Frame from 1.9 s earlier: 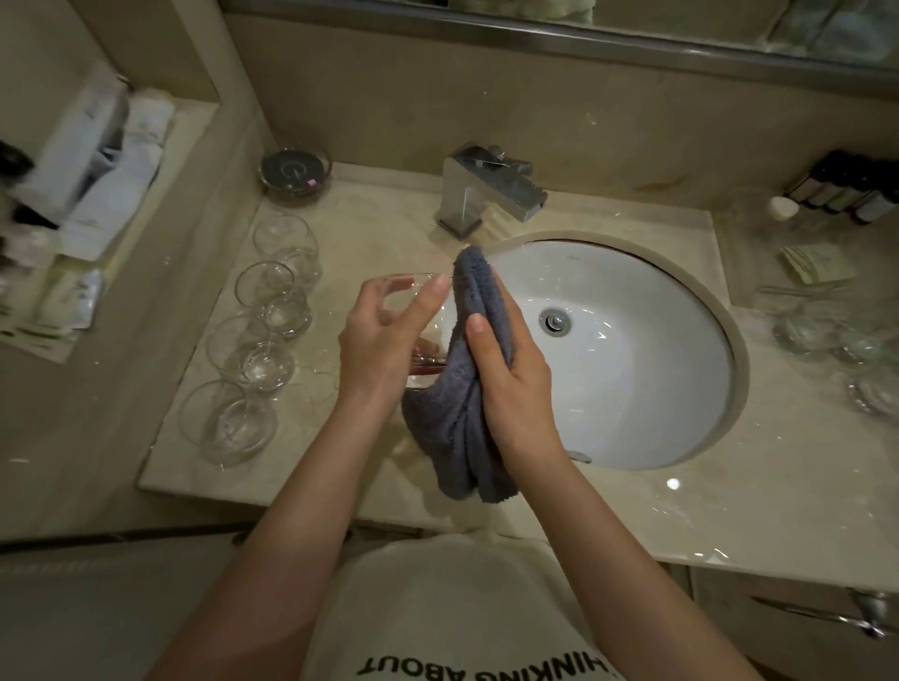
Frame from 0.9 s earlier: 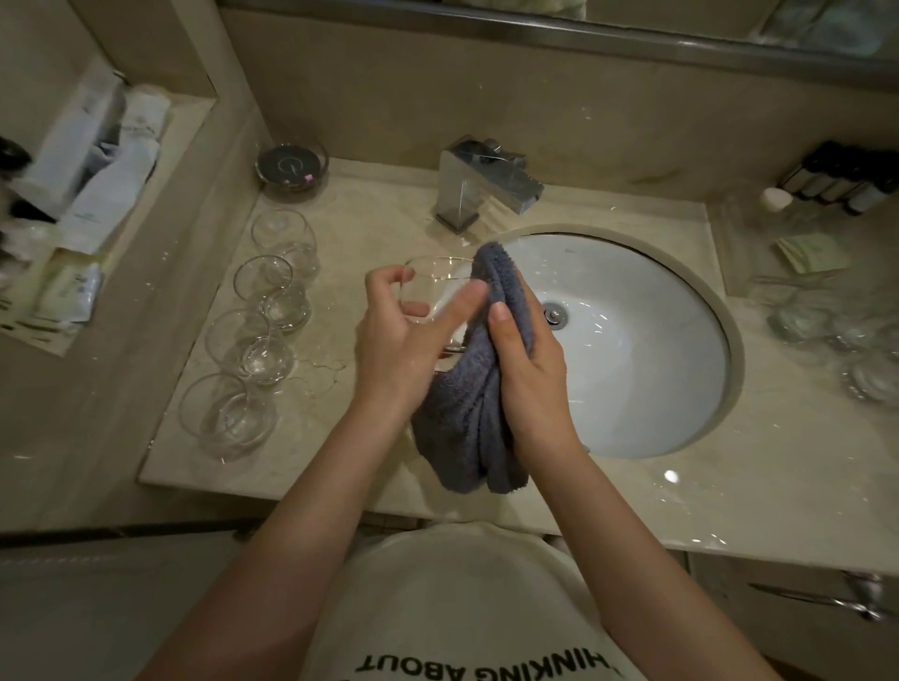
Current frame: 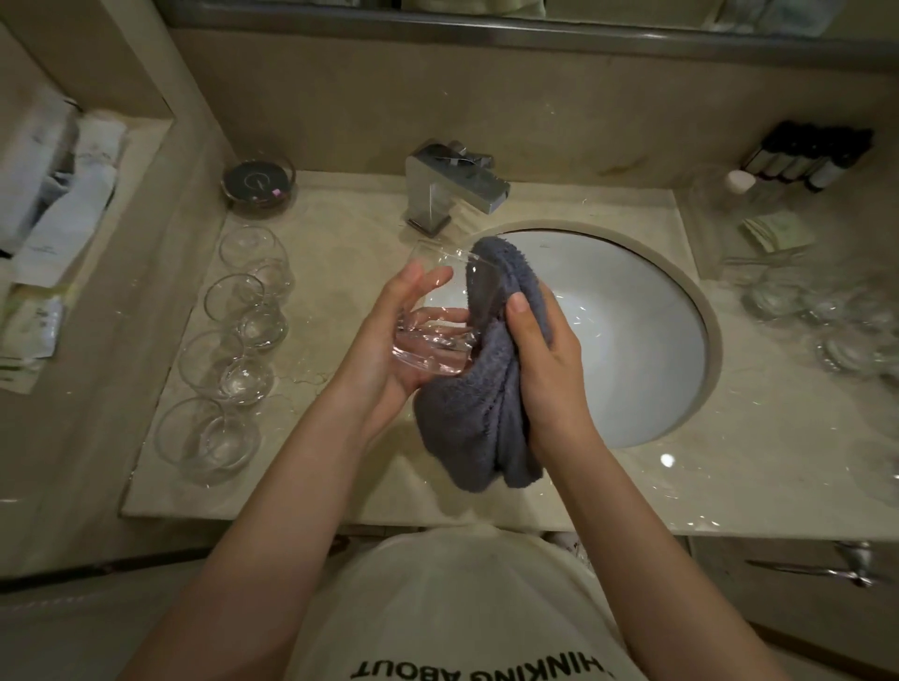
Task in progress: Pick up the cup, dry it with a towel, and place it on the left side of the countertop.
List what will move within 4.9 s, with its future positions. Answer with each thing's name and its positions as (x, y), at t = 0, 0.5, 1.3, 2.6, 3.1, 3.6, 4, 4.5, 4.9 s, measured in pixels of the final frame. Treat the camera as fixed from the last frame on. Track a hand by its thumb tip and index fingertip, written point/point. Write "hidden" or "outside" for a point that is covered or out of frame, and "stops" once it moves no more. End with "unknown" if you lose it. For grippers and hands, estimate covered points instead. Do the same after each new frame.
blue-gray towel: (482, 386) (518, 373) (521, 409) (513, 393) (504, 391) (506, 395) (505, 405) (492, 414) (495, 423)
clear glass cup: (442, 312) (415, 301) (436, 317) (438, 313) (435, 298) (438, 299) (437, 327) (417, 319) (398, 318)
left hand: (439, 258)/(458, 273) (420, 265)/(401, 279) (441, 274)/(432, 271) (418, 230)/(416, 272) (442, 229)/(413, 268) (429, 233)/(416, 265) (423, 255)/(425, 285) (417, 244)/(414, 286) (384, 241)/(398, 283)
right hand: (507, 293)/(497, 269) (463, 346)/(461, 299) (443, 346)/(435, 356) (449, 318)/(418, 326) (441, 308)/(409, 315) (453, 314)/(417, 321) (425, 341)/(410, 339) (414, 322)/(398, 337) (420, 325)/(403, 347)

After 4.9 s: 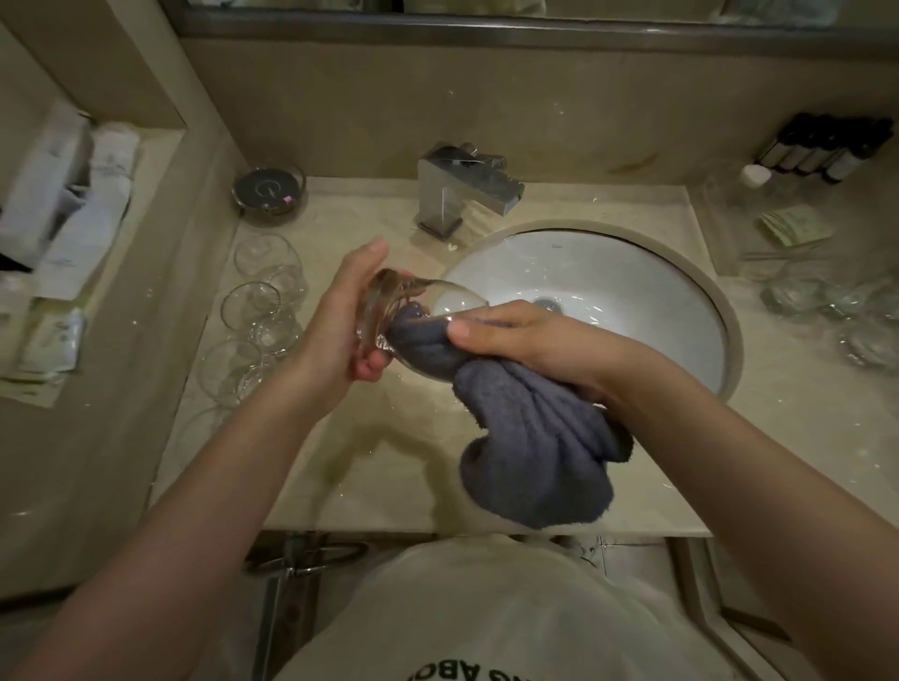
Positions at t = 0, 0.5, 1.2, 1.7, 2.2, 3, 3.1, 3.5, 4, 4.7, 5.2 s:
blue-gray towel: (525, 428) (496, 437) (539, 446) (546, 422) (536, 402) (466, 412) (461, 412) (452, 406) (449, 400) (476, 403) (662, 412)
clear glass cup: (421, 323) (408, 323) (451, 310) (448, 326) (427, 353) (330, 277) (327, 275) (324, 268) (328, 270) stops
left hand: (408, 245)/(421, 287) (382, 244)/(396, 304) (443, 258)/(453, 280) (459, 302)/(449, 272) (437, 348)/(463, 332) (357, 305)/(317, 238) (353, 298)/(315, 233) (347, 288)/(310, 228) (354, 292)/(317, 235) (362, 265)/(326, 214) (549, 282)/(532, 268)
right hand: (446, 330)/(429, 352) (426, 341)/(398, 344) (498, 314)/(466, 364) (489, 331)/(448, 358) (469, 376)/(439, 366) (423, 359)/(403, 342) (419, 352)/(404, 336) (418, 344)/(404, 332) (417, 337)/(405, 331) (451, 336)/(442, 326) (668, 332)/(649, 326)

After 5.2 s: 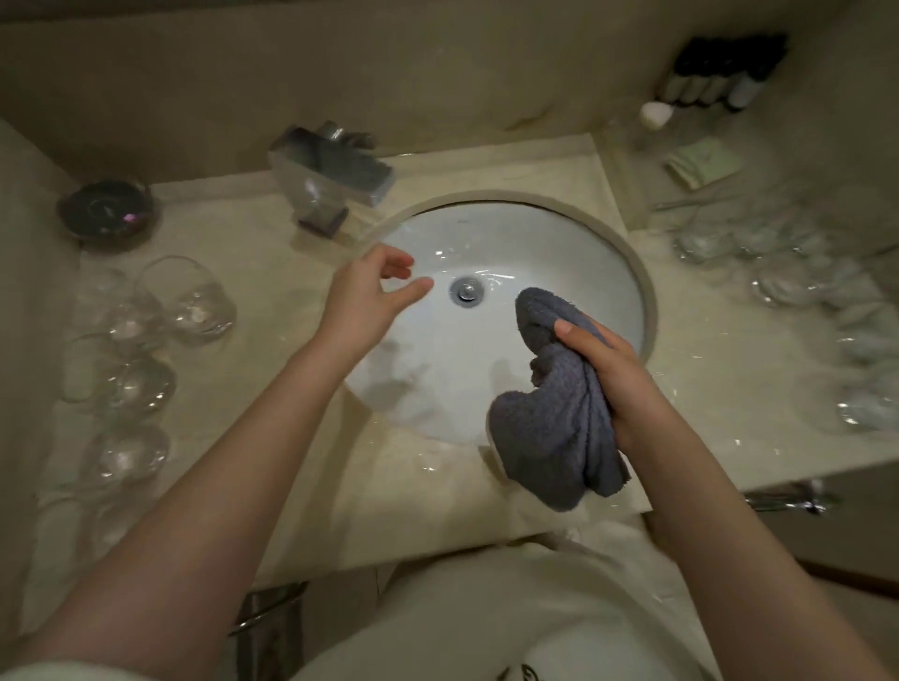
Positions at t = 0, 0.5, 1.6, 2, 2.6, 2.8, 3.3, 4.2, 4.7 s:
blue-gray towel: (558, 411) (862, 424) outside (865, 357) (705, 370) (675, 367) (665, 367) (678, 368) (609, 377)
clear glass cup: (791, 279) (791, 279) (755, 292) (750, 279) (632, 297) (597, 293) (607, 292) (577, 302) (527, 308)
left hand: (429, 280)/(411, 264) (742, 298)/(721, 284) (797, 280)/(790, 282) (784, 243)/(758, 260) (700, 216)/(646, 245) (639, 209)/(613, 255) (683, 218)/(642, 248) (687, 232)/(594, 249) (587, 235)/(521, 266)
right hand: (553, 324)/(538, 315) (889, 340)/(872, 328) outside (868, 297)/(883, 257) (730, 270)/(703, 256) (702, 276)/(678, 242) (698, 273)/(678, 242) (712, 271)/(676, 230) (635, 269)/(592, 241)

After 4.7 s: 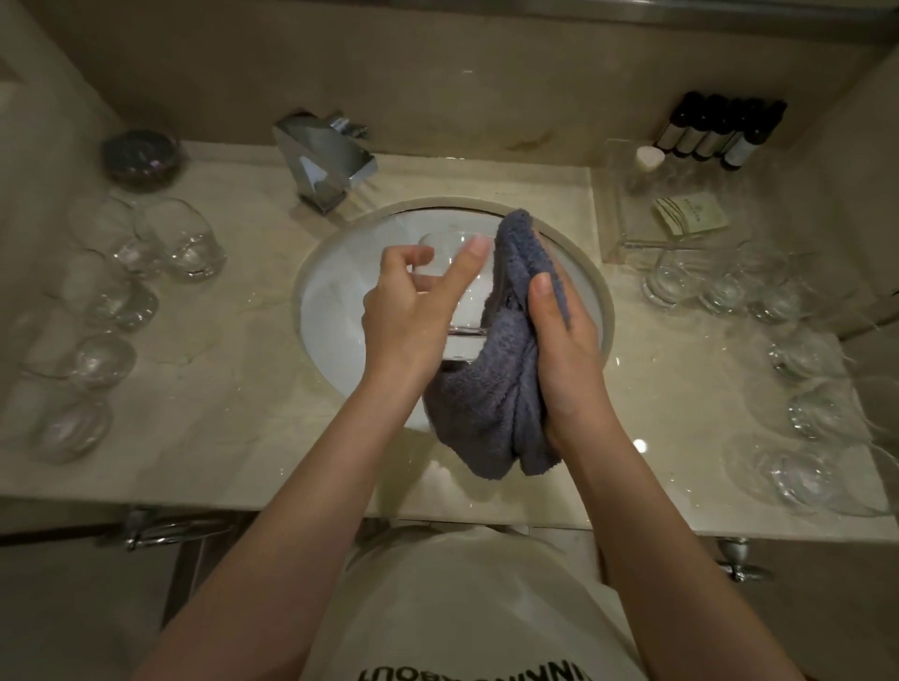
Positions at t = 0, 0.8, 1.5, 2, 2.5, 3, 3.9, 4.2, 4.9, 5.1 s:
blue-gray towel: (500, 368) (362, 354) (286, 338) (293, 340) (265, 328) (237, 354) (236, 389) (226, 362) (235, 359) (216, 362)
clear glass cup: (455, 298) (317, 268) (248, 266) (260, 279) (202, 272) (200, 279) (194, 290) (163, 289) (163, 302) (131, 301)
left hand: (479, 225)/(445, 254) (300, 191)/(338, 235) (210, 182)/(252, 231) (213, 211)/(269, 269) (122, 251)/(246, 254) (152, 231)/(206, 254) (164, 205)/(222, 238) (125, 232)/(156, 246) (109, 228)/(153, 277) (94, 246)/(105, 256)
right hand: (529, 269)/(515, 244) (383, 236)/(375, 234) (309, 232)/(296, 223) (305, 241)/(300, 234) (252, 243)/(293, 216) (189, 300)/(203, 269) (167, 299)/(191, 314) (159, 279)/(155, 321) (157, 335)/(144, 320) (137, 299)/(134, 332)

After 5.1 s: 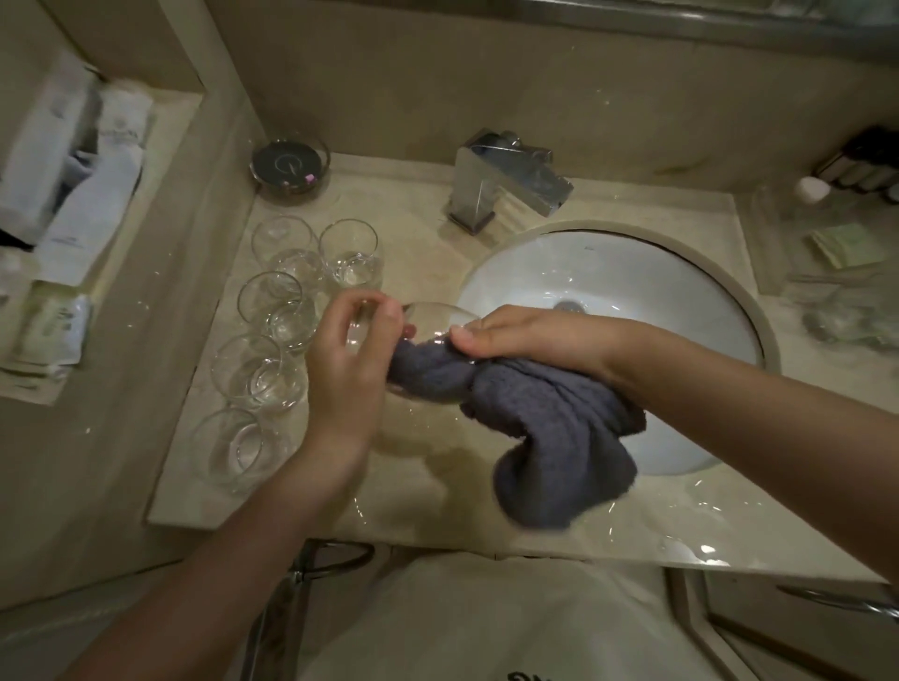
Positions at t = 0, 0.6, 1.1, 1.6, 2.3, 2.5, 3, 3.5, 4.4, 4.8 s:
blue-gray towel: (541, 421) (544, 427) (509, 417) (523, 414) (542, 419) (540, 419) (502, 410) (530, 396) (537, 406) (529, 422)
clear glass cup: (419, 348) (402, 336) (394, 325) (415, 325) (428, 322) (424, 324) (407, 334) (400, 336) (349, 316) (349, 315)
left hand: (390, 290)/(394, 299) (385, 298)/(396, 296) (367, 284)/(385, 288) (369, 242)/(406, 285) (406, 300)/(402, 290) (398, 264)/(420, 307) (373, 259)/(418, 308) (407, 280)/(428, 289) (356, 342)/(349, 266) (380, 347)/(339, 271)
right hand: (445, 349)/(437, 384) (427, 358)/(421, 381) (413, 341)/(404, 371) (432, 354)/(416, 361) (435, 337)/(432, 377) (440, 369)/(419, 369) (428, 377)/(402, 355) (431, 344)/(434, 379) (488, 318)/(459, 341) (482, 333)/(454, 355)

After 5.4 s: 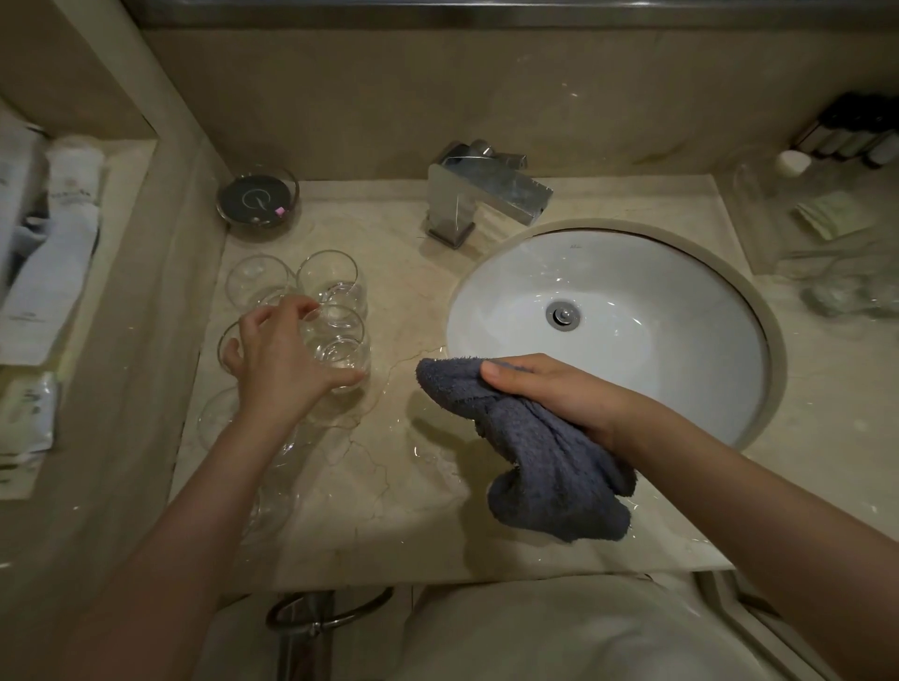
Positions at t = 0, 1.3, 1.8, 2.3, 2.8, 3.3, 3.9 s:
blue-gray towel: (541, 454) outside outside outside outside outside (829, 443)
clear glass cup: (836, 292) (836, 292) (836, 292) (831, 283) outside outside (696, 343)
left hand: (370, 368)/(320, 304) (745, 339)/(738, 314) (895, 320)/(883, 287) (872, 300)/(842, 295) outside outside (748, 278)/(748, 302)
right hand: (480, 368)/(454, 386) outside/(861, 387) outside outside outside outside (878, 326)/(814, 289)

